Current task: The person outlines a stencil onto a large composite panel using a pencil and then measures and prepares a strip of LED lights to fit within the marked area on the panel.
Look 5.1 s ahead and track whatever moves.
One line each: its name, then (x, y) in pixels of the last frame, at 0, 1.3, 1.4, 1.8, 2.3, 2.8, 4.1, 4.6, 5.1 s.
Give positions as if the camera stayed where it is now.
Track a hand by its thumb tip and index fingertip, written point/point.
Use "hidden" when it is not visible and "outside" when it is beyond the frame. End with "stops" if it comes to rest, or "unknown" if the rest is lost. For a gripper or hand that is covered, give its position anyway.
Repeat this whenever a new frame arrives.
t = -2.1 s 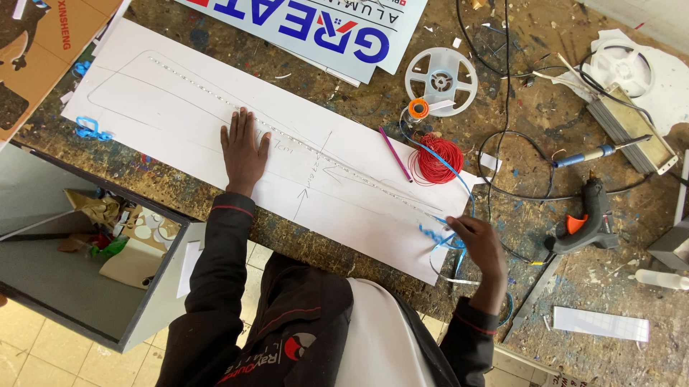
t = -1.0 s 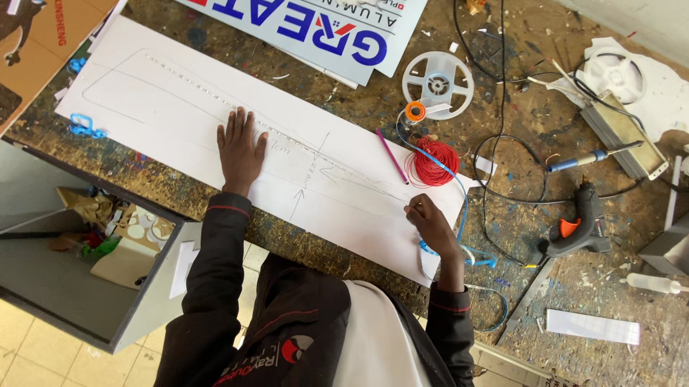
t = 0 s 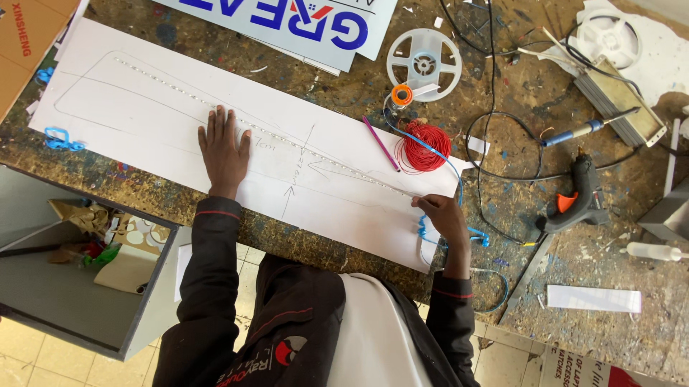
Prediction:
left hand: (250, 131)/(233, 111) (327, 171)/(308, 141) (347, 182)/(330, 150) (405, 223)/(394, 178) (287, 144)/(260, 121) (224, 113)/(211, 92) (230, 113)/(210, 92) stops

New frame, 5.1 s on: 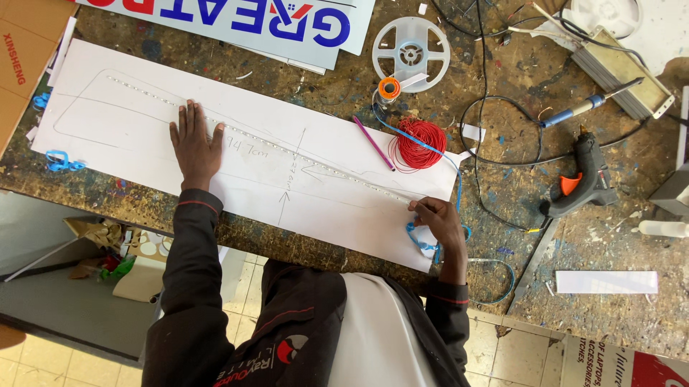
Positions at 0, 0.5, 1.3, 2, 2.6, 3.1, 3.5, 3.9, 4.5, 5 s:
left hand: (222, 123)/(198, 104) (247, 137)/(225, 112) (371, 206)/(361, 173) (369, 186)/(369, 182) (369, 186)/(370, 181) (371, 183)/(371, 179) (372, 179)/(376, 175) (372, 178)/(374, 176) (398, 214)/(390, 180) (389, 218)/(372, 177)
right hand: (416, 207)/(409, 212) (415, 203)/(411, 206) (415, 201)/(410, 203) (414, 195)/(408, 202) stops

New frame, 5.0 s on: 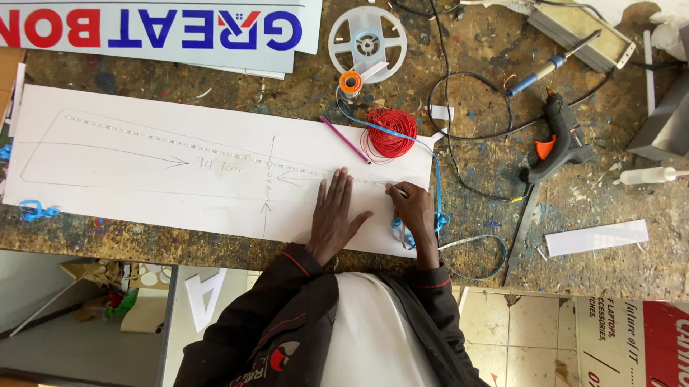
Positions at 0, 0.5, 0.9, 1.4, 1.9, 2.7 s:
left hand: (374, 213)/(350, 175) (392, 228)/(367, 179) (396, 217)/(385, 183) (394, 192)/(393, 189) (391, 190)/(390, 188) (413, 204)/(406, 206)
right hand: (390, 188)/(386, 194) (388, 189)/(388, 197) (416, 189)/(419, 203) (421, 191)/(424, 199) (421, 198)/(423, 196) (391, 188)/(397, 187)

